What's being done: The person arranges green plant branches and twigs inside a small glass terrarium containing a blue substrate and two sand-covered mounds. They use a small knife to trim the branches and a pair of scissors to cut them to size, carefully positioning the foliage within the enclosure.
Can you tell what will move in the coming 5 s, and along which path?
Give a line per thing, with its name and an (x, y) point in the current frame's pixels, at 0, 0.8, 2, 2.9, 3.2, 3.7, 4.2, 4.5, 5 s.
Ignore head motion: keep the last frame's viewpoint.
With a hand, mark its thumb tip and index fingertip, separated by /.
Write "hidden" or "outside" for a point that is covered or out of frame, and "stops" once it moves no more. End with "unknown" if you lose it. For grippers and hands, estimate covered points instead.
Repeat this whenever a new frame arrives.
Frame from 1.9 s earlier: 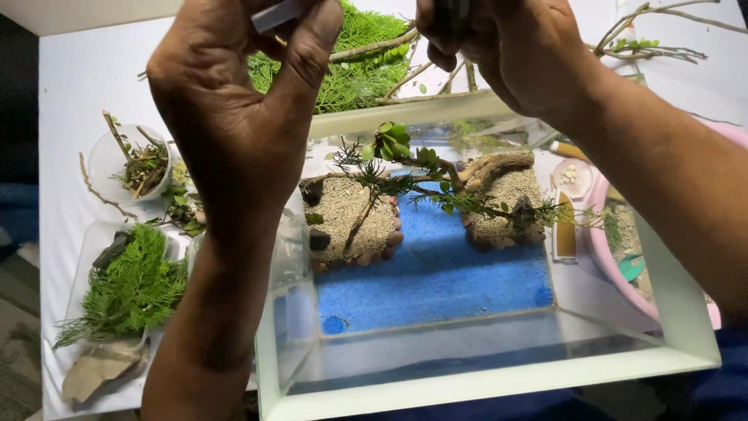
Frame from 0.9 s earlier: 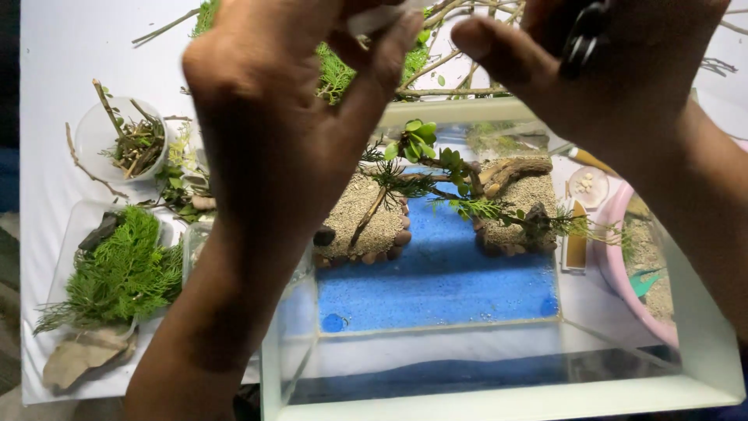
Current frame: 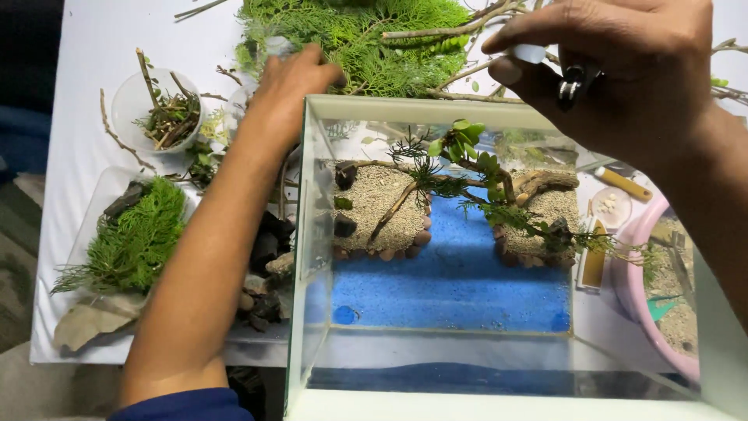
translucent hot glue stick: (528, 53) (522, 48) (511, 62) (505, 60) (502, 58) (501, 60) (499, 53) stops
dark lighter with metal top: (573, 84) (567, 80) (560, 92) (556, 92) (552, 90) (553, 91) (550, 86) stops
large branching cypress frond: (134, 237) hidden (98, 209) (263, 224) stops
small bright green cypress sprig: hidden hidden hidden hidden hidden (97, 198) (38, 184) (47, 169) (133, 147)
long dark green conifer sprig: hidden hidden hidden hidden (159, 231) (159, 231) (147, 193) (142, 166) (237, 119)
left hand: (336, 79)/(332, 85) (319, 74)/(320, 51) (68, 172)/(79, 181) (152, 235)/(152, 206) (151, 247)/(152, 227) (63, 195)/(62, 199) (41, 204)/(81, 198) (33, 172)/(92, 177) (108, 99)/(110, 83)
right hand: (487, 58)/(498, 53) (492, 57)/(500, 49) (486, 73)/(492, 66) (488, 75)/(504, 68) (485, 76)/(508, 73) (488, 79)/(517, 71) (483, 74)/(510, 68) stops

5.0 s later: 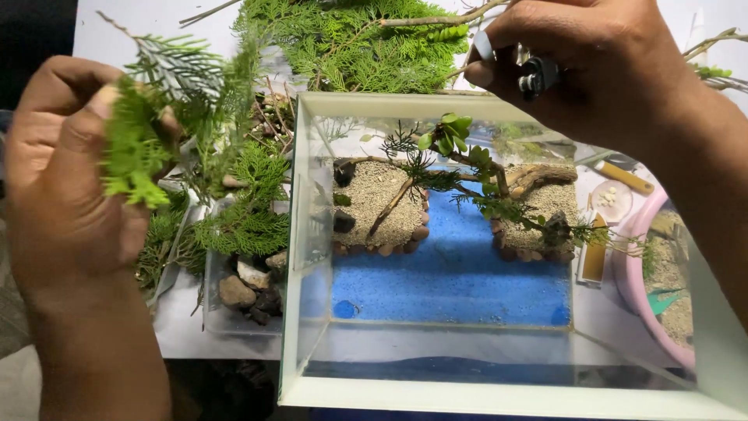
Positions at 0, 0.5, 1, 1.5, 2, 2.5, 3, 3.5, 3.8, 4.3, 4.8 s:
translucent hot glue stick: (484, 46) (482, 46) (482, 49) (482, 47) (481, 44) (510, 48) (542, 52) (511, 121) (503, 129) (492, 142) (494, 134)
dark lighter with metal top: (538, 76) (535, 78) (536, 79) (536, 77) (534, 74) (609, 23) (586, 91) (559, 126) (545, 139) (532, 151) (532, 143)
small bright green cypress sprig: (134, 146) (151, 109) (205, 74) (252, 44) (296, 16) (412, 26) (476, 77) (473, 126) (465, 136) (472, 138) hidden
long dark green conifer sprig: (228, 117) (198, 156) (170, 175) (152, 188) stops
left hand: (110, 101)/(113, 87) (119, 71)/(109, 71) (248, 141)/(247, 115) (351, 134)/(350, 119) (276, 18)/(269, 17) (386, 49)/(367, 43) (466, 103)/(448, 69) (482, 138)/(463, 112) (472, 143)/(448, 135) (466, 154)/(448, 142) (461, 151)/(445, 141)
right hand: (469, 66)/(501, 62) (468, 66)/(497, 61) (469, 71)/(499, 64) (471, 70)/(500, 63) (468, 65)/(500, 62) (503, 33)/(543, 56) (502, 114)/(521, 92) (547, 134)/(506, 112) (545, 140)/(508, 120) (553, 142)/(496, 126) (555, 147)/(500, 127)

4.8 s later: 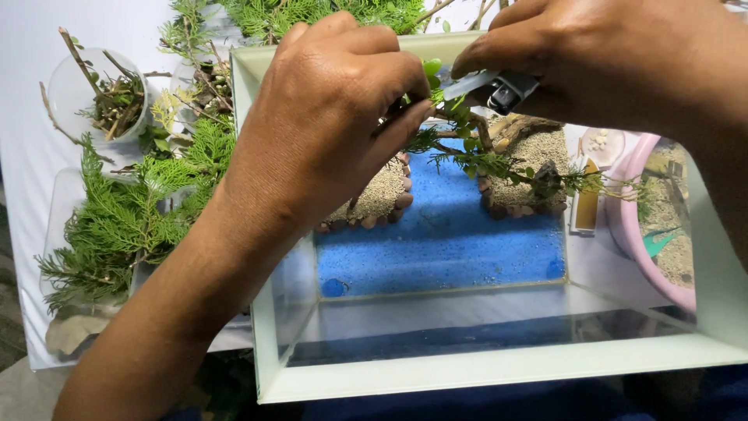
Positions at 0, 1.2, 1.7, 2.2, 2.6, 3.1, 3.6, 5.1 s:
translucent hot glue stick: (467, 85) (457, 95) (458, 86) (456, 88) (456, 88) (516, 54) (502, 4) (456, 172)
dark lighter with metal top: (512, 91) (496, 98) (496, 95) (493, 97) (494, 97) (568, 74) (563, 32) (512, 159)
small bright green cypress sprig: hidden hidden hidden hidden hidden (455, 80) (176, 207) (238, 279)
left hand: (428, 109)/(407, 99) (430, 114)/(406, 104) (429, 112)/(411, 90) (429, 105)/(403, 99) (428, 101)/(403, 98) (476, 89)/(443, 85) (251, 193)/(222, 184) (205, 280)/(184, 245)
right hand: (538, 93)/(474, 75) (526, 100)/(483, 91) (523, 114)/(497, 93) (517, 108)/(498, 92) (521, 109)/(497, 90) (500, 131)/(487, 102) (494, 90)/(435, 49) (530, 145)/(436, 150)

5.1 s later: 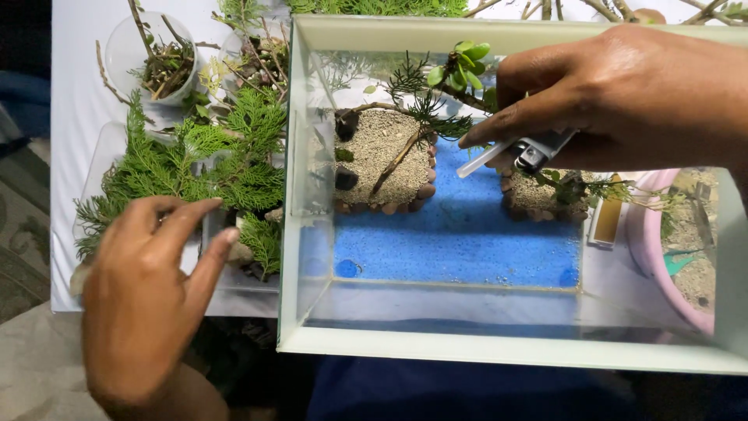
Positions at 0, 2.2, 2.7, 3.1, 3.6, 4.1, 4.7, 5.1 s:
translucent hot glue stick: (485, 159) (495, 40) (515, 30) (514, 27) (507, 21) (518, 23) (509, 26) (504, 26)
dark lighter with metal top: (542, 151) (565, 44) (573, 30) (563, 30) (553, 34) (549, 36) (545, 38) (543, 39)
left hand: (233, 235)/(217, 200) (422, 100)/(424, 80) (424, 90)/(433, 67) (416, 94)/(424, 66) (417, 91)/(425, 63) (418, 90)/(427, 57) (416, 76)/(426, 40) (415, 72)/(420, 29)
right hand: (561, 141)/(469, 135) outside/(553, 74) outside/(552, 76) outside/(521, 70) outside/(532, 80) outside/(529, 85) (545, 1)/(521, 85) (541, 4)/(514, 82)

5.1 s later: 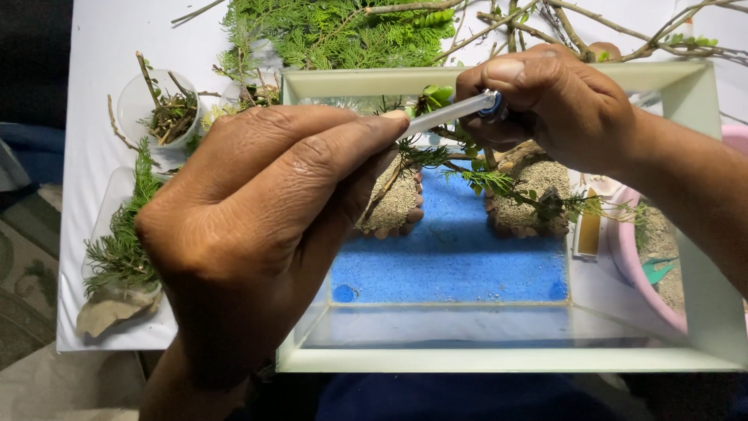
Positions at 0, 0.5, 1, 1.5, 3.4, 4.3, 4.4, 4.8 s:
translucent hot glue stick: (449, 113) (445, 114) (446, 115) (447, 117) hidden (467, 135) stops
dark lighter with metal top: (493, 105) (493, 105) (491, 106) (491, 107) (663, 243) stops
left hand: (386, 148)/(387, 117) (384, 148)/(390, 119) (386, 146)/(392, 119) (386, 149)/(392, 118) (433, 172)/(442, 174) (249, 174)/(232, 162) (221, 211)/(216, 196) (235, 269)/(231, 251)
right hand: (493, 74)/(481, 131) (491, 76)/(488, 133) (487, 67)/(482, 129) (487, 75)/(483, 135) (682, 144)/(696, 119) (480, 134)/(486, 129) stops

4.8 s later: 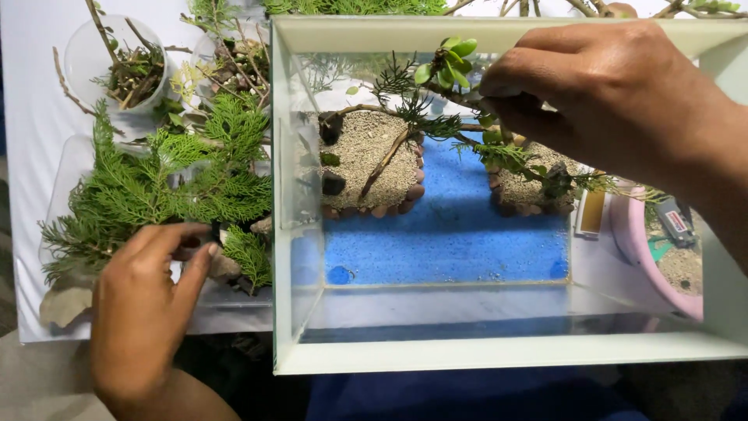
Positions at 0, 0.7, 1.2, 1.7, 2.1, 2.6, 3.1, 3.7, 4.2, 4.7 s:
small bright green cypress sprig: (249, 254) (249, 254) (249, 254) (250, 267) (249, 265) (247, 264) (218, 269) stops
left hand: (210, 250)/(205, 231) (253, 256)/(232, 233) (251, 266)/(240, 249) (259, 304)/(244, 255) (245, 295)/(241, 263) (232, 287)/(236, 268) (205, 282)/(209, 261) (206, 284)/(203, 266) stops
right hand: (492, 95)/(499, 95) (490, 99)/(501, 91) (490, 96)/(504, 90) (489, 91)/(512, 93) (481, 94)/(528, 96) (480, 94)/(551, 105) (484, 93)/(540, 105) (486, 82)/(526, 94) (491, 82)/(514, 92) (485, 83)/(520, 92)

